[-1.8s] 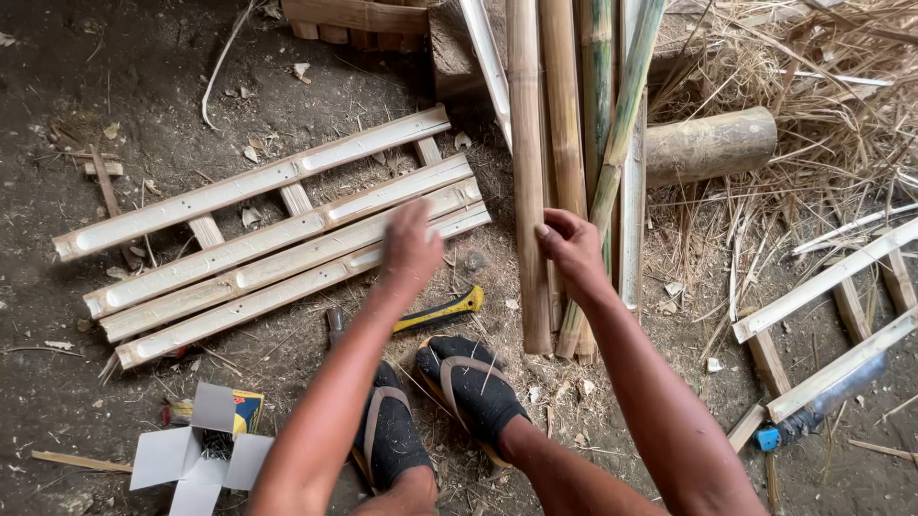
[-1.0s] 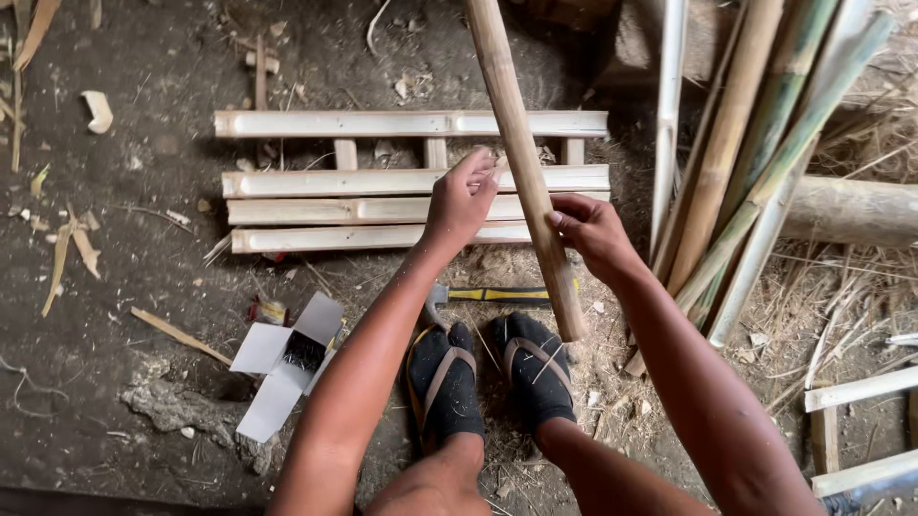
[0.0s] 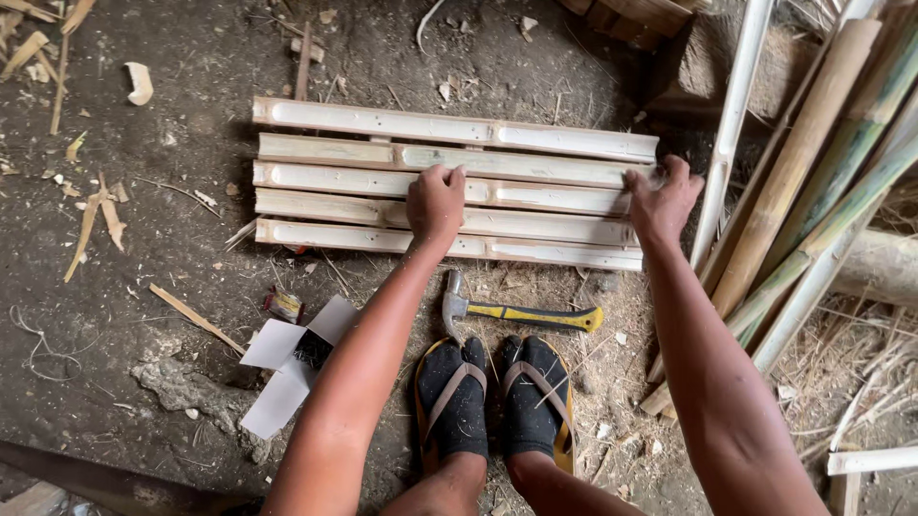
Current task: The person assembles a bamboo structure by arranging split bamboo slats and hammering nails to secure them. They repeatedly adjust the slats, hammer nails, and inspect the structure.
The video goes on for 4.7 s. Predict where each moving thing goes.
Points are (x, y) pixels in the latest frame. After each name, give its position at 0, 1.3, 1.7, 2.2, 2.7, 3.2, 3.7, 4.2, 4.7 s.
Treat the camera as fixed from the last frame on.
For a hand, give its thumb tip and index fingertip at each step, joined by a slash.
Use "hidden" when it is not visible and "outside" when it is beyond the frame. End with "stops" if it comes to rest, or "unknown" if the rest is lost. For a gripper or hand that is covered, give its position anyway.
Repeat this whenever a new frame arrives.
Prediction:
yellow and black claw hammer: (516, 314) (516, 314) (516, 314) (517, 299) (567, 302) (728, 255) (707, 246) (702, 230) (701, 241)
left hand: (461, 162)/(455, 186) (317, 334)/(326, 337) (323, 340)/(325, 335) (456, 268)/(454, 260) (543, 162)/(547, 152) (606, 176)/(611, 180) (621, 167)/(623, 167) (645, 176)/(638, 176) (622, 183)/(622, 158)
right hand: (628, 170)/(662, 157) (321, 353)/(315, 346) (331, 345)/(324, 337) (474, 307)/(474, 284) (576, 314)/(577, 307) (716, 295)/(743, 246) (706, 279)/(693, 290) (701, 263)/(687, 277) (698, 271)/(682, 285)

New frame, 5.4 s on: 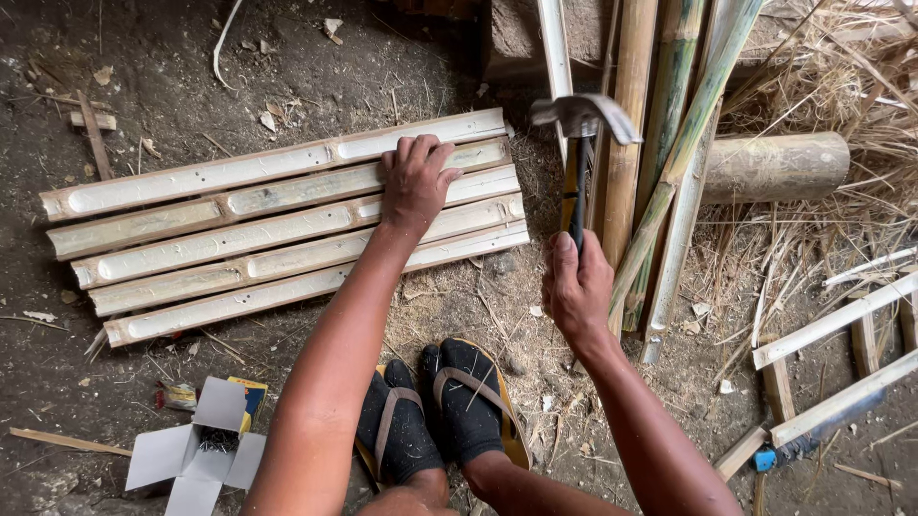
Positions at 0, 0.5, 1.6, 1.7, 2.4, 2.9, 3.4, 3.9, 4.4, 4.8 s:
yellow and black claw hammer: (577, 201) (571, 191) (314, 294) (264, 350) (220, 452) (229, 324) (237, 241) (217, 251) (248, 250) (183, 267)
left hand: (459, 175)/(450, 147) (454, 171)/(448, 150) (239, 303)/(231, 287) (186, 372)/(190, 356) (215, 432)/(223, 427) (199, 312)/(190, 304) (165, 201)/(167, 203) (180, 203)/(194, 206) (168, 232)/(127, 215) (177, 230)/(142, 213)
right hand: (562, 241)/(553, 258) (540, 236)/(530, 235) (369, 341)/(369, 325) (322, 372)/(342, 363) (282, 446)/(322, 435) (291, 332)/(327, 343) (290, 259)/(324, 276) (281, 264)/(312, 278) (304, 263)/(339, 276) (250, 302)/(285, 294)

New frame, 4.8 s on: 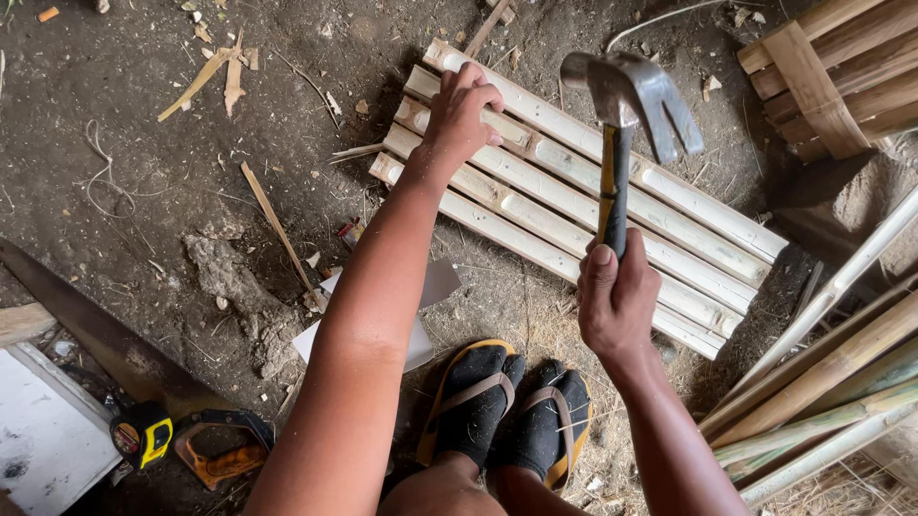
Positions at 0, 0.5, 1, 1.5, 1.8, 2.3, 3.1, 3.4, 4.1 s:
yellow and black claw hammer: (614, 193) (586, 189) (553, 185) (556, 184) (524, 222) (484, 270) (588, 243) (592, 263) (641, 280)
left hand: (497, 142)/(496, 114) (497, 142)/(492, 112) (469, 143)/(490, 110) (461, 142)/(482, 116) (410, 249)/(413, 251) (374, 300)/(374, 305) (571, 186)/(576, 182) (602, 177)/(618, 174) (601, 187)/(601, 170)
right hand: (597, 247)/(587, 258) (572, 227)/(567, 244) (565, 222)/(562, 250) (557, 230)/(558, 260) (519, 296)/(522, 320) (462, 364)/(478, 380) (611, 294)/(608, 316) (630, 292)/(620, 313) (683, 308)/(660, 317)

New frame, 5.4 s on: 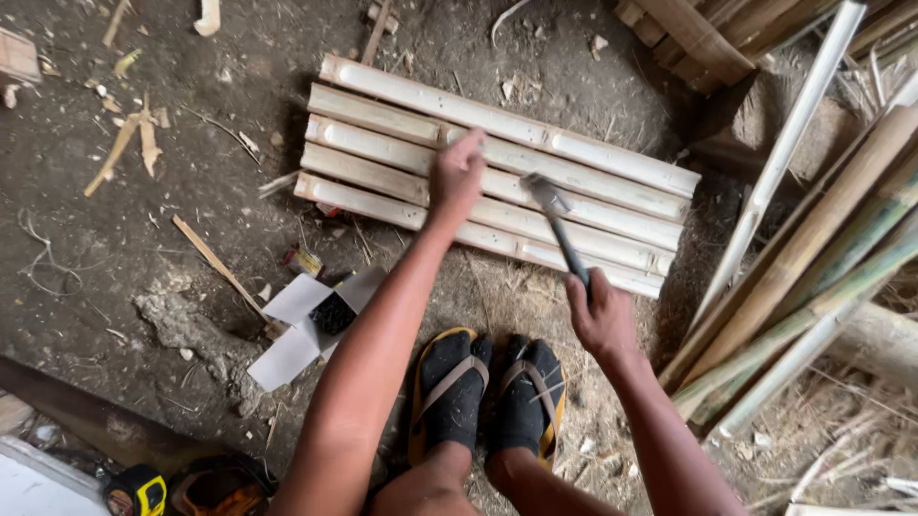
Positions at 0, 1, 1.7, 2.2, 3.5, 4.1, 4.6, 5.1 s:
tan split bamboo slat: (499, 152) hidden outside outside hidden hidden hidden hidden
slatted bamboo panel: (493, 181) (520, 118) outside outside (906, 34) stops
yellow and black claw hammer: (565, 244) (561, 305) stops
ladder-like bamboo frame: hidden hidden hidden hidden outside outside outside (587, 186)
left hand: (481, 155)/(484, 133) (389, 154)/(361, 132) outside outside outside outside (861, 480)/outside (525, 240)/(531, 209)
right hand: (566, 279)/(569, 301) (604, 175)/(594, 169) (912, 121)/(901, 108) outside outside outside (734, 503)/outside (643, 315)/(645, 292)

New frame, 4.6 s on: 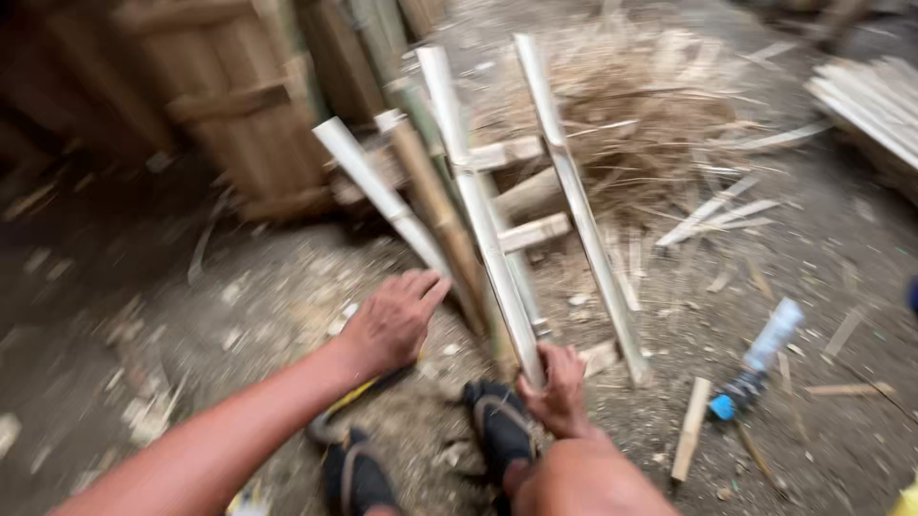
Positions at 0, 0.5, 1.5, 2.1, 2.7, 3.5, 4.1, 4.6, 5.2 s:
ladder-like bamboo frame: (531, 222) (254, 356) (260, 373) stops
split bamboo slat with pale inside: (448, 236) (448, 236) (449, 225) (409, 242) (371, 255) (350, 272) (272, 371) (249, 374) (226, 389)
brownish split bamboo slat: hidden hidden hidden (432, 302) (414, 246) (359, 228) stops
left hand: (421, 315)/(444, 277) (283, 411)/(269, 394) (404, 315)/(409, 307) (388, 292)/(399, 288) (375, 286)/(389, 301) (306, 355)/(307, 332) (242, 407)/(248, 377) (238, 396)/(219, 380) outside
right hand: (523, 374)/(537, 346) (378, 357)/(362, 348) (459, 273)/(466, 245) (395, 253)/(397, 247) (428, 263)/(426, 264) (331, 290)/(331, 296) (371, 300)/(376, 289) (352, 308)/(354, 289) outside

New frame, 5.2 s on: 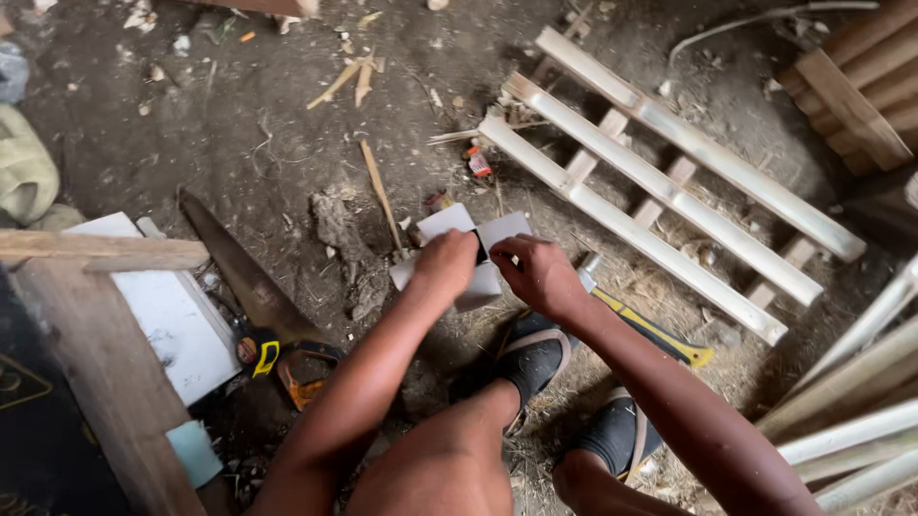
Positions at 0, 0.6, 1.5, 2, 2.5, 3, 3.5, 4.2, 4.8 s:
yellow and black claw hammer: (641, 325) (641, 325) (775, 335) (799, 363) (793, 360) (807, 371) (812, 368) (828, 368) (823, 361)
left hand: (463, 254)/(466, 257) (446, 250)/(448, 260) (736, 231)/(740, 226) (776, 282)/(766, 279) (773, 287)/(767, 277) (756, 294)/(772, 266) (760, 295)/(781, 268) (758, 294)/(775, 266) (757, 293)/(774, 264)
right hand: (497, 259)/(492, 251) (516, 267)/(514, 261) (780, 354)/(780, 341) (811, 385)/(792, 388) (795, 383)/(774, 394) (806, 396)/(774, 402) (811, 391)/(781, 398) (829, 394)/(799, 402) (828, 377)/(799, 380)

